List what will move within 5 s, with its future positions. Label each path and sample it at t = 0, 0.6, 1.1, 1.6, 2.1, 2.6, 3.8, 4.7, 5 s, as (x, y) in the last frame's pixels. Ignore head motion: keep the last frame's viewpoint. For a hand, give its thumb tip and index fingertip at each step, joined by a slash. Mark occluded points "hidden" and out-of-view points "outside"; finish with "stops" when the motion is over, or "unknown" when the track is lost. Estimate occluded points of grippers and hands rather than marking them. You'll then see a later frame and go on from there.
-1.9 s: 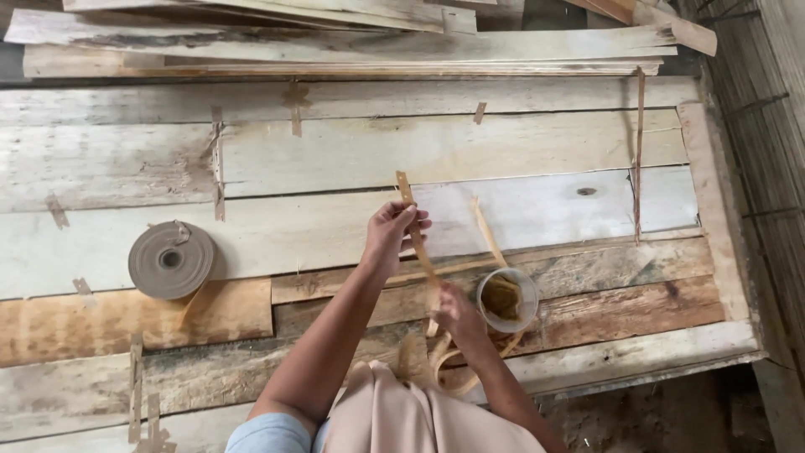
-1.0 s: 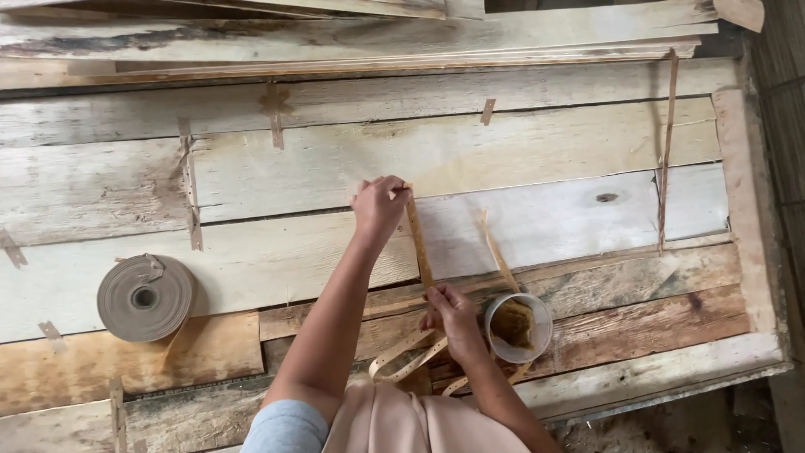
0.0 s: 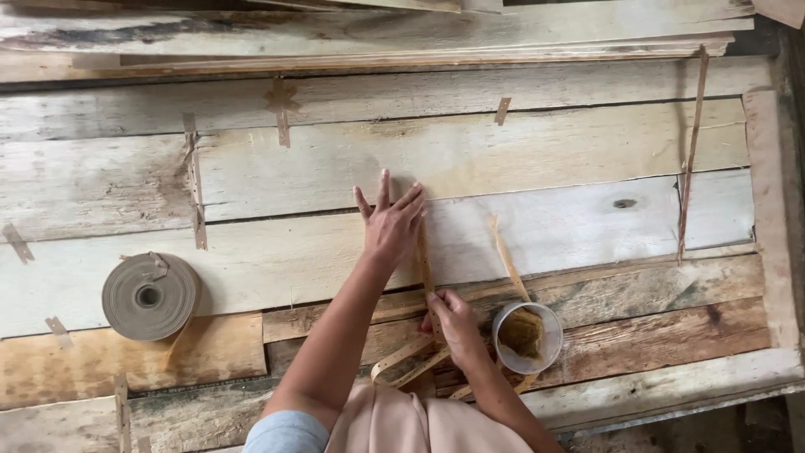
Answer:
brown gummed paper tape strip: (426, 274) (431, 280) (431, 283) (432, 283) (429, 287) (431, 296) (430, 352) stops
left hand: (423, 210)/(425, 192) (422, 214)/(425, 191) (427, 234)/(429, 203) (434, 252)/(428, 213) (432, 260)/(431, 225) (435, 269)/(433, 239) (432, 258)/(432, 227) (430, 250)/(431, 210) (434, 300)/(430, 251)
right hand: (432, 295)/(425, 306) (434, 307)/(431, 321) (435, 307)/(431, 322) (434, 303)/(429, 322) (430, 301)/(431, 319) (436, 299)/(439, 319) (434, 294)/(447, 282) (448, 296)/(451, 281) (453, 296)/(454, 279)

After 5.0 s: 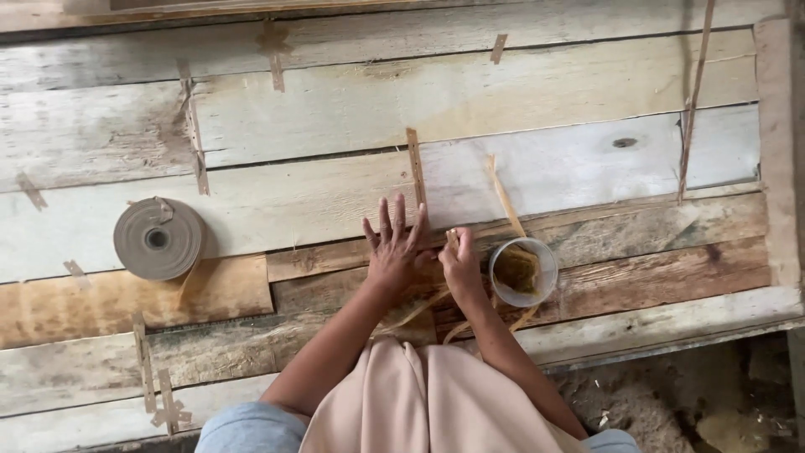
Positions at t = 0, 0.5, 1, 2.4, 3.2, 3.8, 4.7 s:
brown gummed paper tape strip: (425, 306) (446, 308) (437, 288) (485, 253) (464, 288) (396, 327) (256, 304)
left hand: (427, 257)/(422, 207) (445, 205)/(429, 167) (460, 187)/(459, 156) (476, 263)/(472, 281) (478, 318)/(482, 338) (391, 384)/(397, 339) (242, 273)/(257, 267)
right hand: (444, 250)/(447, 235) (487, 265)/(479, 260) (460, 250)/(450, 246) (614, 237)/(644, 225) (492, 293)/(482, 254) (397, 268)/(411, 227) (244, 329)/(252, 328)

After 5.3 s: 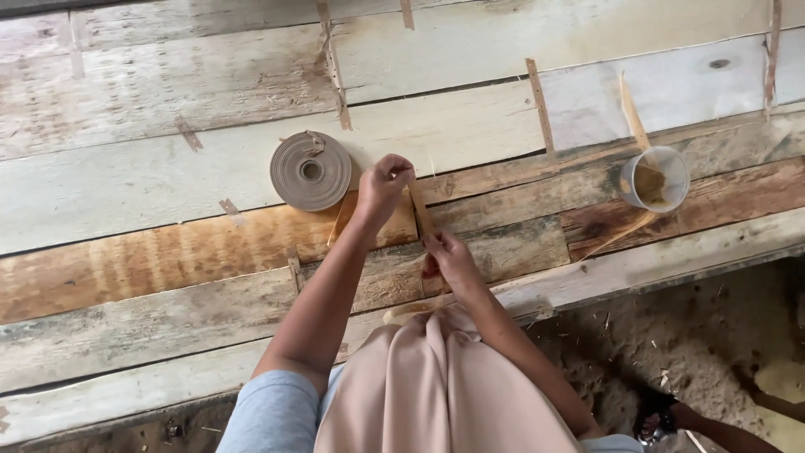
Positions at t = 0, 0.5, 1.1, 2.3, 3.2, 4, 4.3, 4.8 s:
brown gummed paper tape strip: (423, 214) (417, 214) (421, 221) (418, 221) (423, 232) stops
left hand: (412, 175)/(411, 170) (406, 172)/(400, 170) (416, 182)/(416, 168) (419, 203)/(413, 166) (426, 218)/(417, 177) (420, 214)/(414, 176) (427, 232)/(419, 179) (429, 242)/(419, 178)
right hand: (425, 238)/(423, 246) (421, 237)/(419, 248) (421, 233)/(419, 245) (418, 233)/(418, 251) (424, 241)/(423, 259) stops

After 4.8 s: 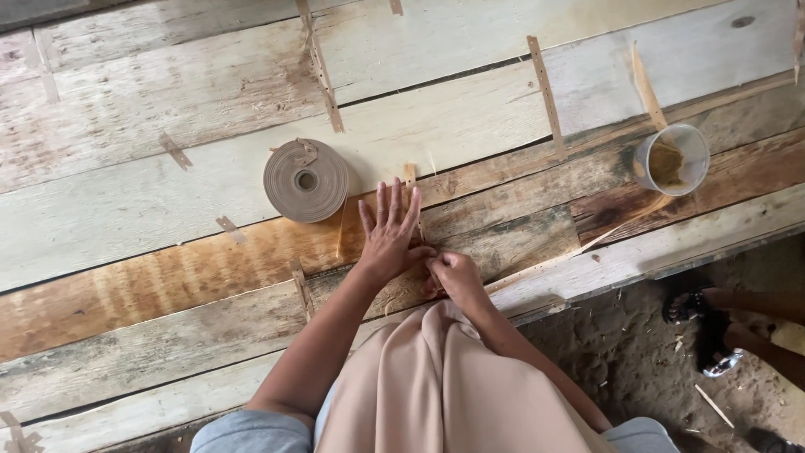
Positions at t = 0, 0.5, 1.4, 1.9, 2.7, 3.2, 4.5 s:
brown gummed paper tape strip: (424, 245) (423, 248) (424, 232) (423, 224) (422, 223) (425, 218) (426, 241)
left hand: (431, 254)/(417, 189) (431, 257)/(414, 187) (428, 258)/(410, 199) (422, 255)/(413, 199) (421, 251)/(426, 208) (422, 254)/(415, 200) (415, 253)/(410, 184)
right hand: (430, 266)/(430, 278) (429, 268)/(431, 284) (398, 177)/(421, 162) (403, 181)/(419, 162) (397, 180)/(416, 165) (397, 175)/(415, 163) (442, 223)/(424, 205)

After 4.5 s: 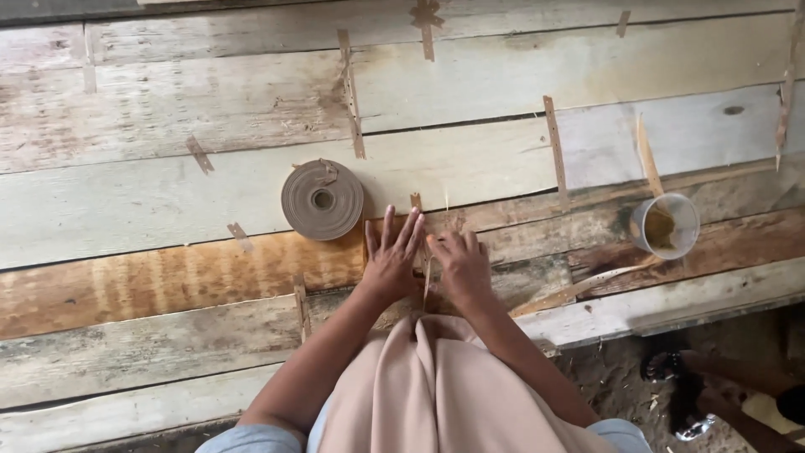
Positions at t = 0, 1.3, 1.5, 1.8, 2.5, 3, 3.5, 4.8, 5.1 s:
brown gummed paper tape strip: (428, 274) (519, 259) (509, 245) (511, 250) (518, 241) (518, 245) (530, 237) (486, 202) (525, 207)
roll of brown paper tape: (322, 199) (322, 199) (322, 199) (322, 199) (322, 199) (322, 199) (317, 196) (351, 205) (355, 204)
left hand: (415, 285)/(419, 218) (413, 217)/(408, 173) (412, 214)/(407, 170) (414, 209)/(407, 168) (412, 203)/(408, 168) (414, 198)/(409, 168) (357, 221)/(334, 180) (397, 243)/(382, 210) (386, 237)/(372, 198)
right hand: (445, 259)/(429, 240) (415, 230)/(434, 186) (410, 252)/(425, 204) (415, 280)/(429, 226) (419, 230)/(435, 177) (420, 279)/(440, 226) (474, 253)/(493, 217) (405, 164)/(406, 152) (482, 168)/(493, 150)

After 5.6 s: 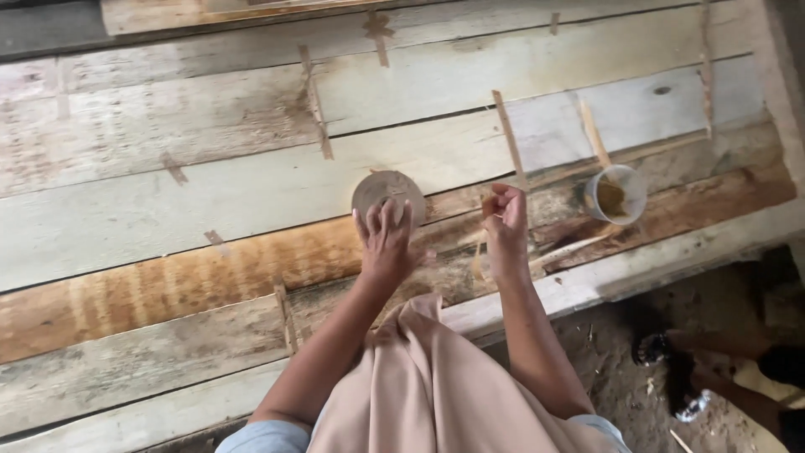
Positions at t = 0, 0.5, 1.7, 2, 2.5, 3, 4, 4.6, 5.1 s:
brown gummed paper tape strip: (482, 245) (569, 238) (631, 191) (633, 199) (647, 192) (569, 257) (530, 257) (519, 251) (538, 244)
left hand: (425, 256)/(409, 206) (542, 257)/(544, 235) (597, 218)/(602, 233) (644, 210)/(646, 232) (681, 225)/(675, 217) (572, 230)/(593, 230) (518, 223)/(514, 224) (513, 216)/(504, 211) (522, 217)/(515, 223)
right hand: (483, 221)/(494, 188) (606, 223)/(633, 202) (607, 246)/(595, 213) (604, 245)/(589, 208) (639, 196)/(627, 181) (581, 276)/(575, 252) (540, 274)/(537, 272) (528, 272)/(525, 275) (544, 258)/(545, 241)

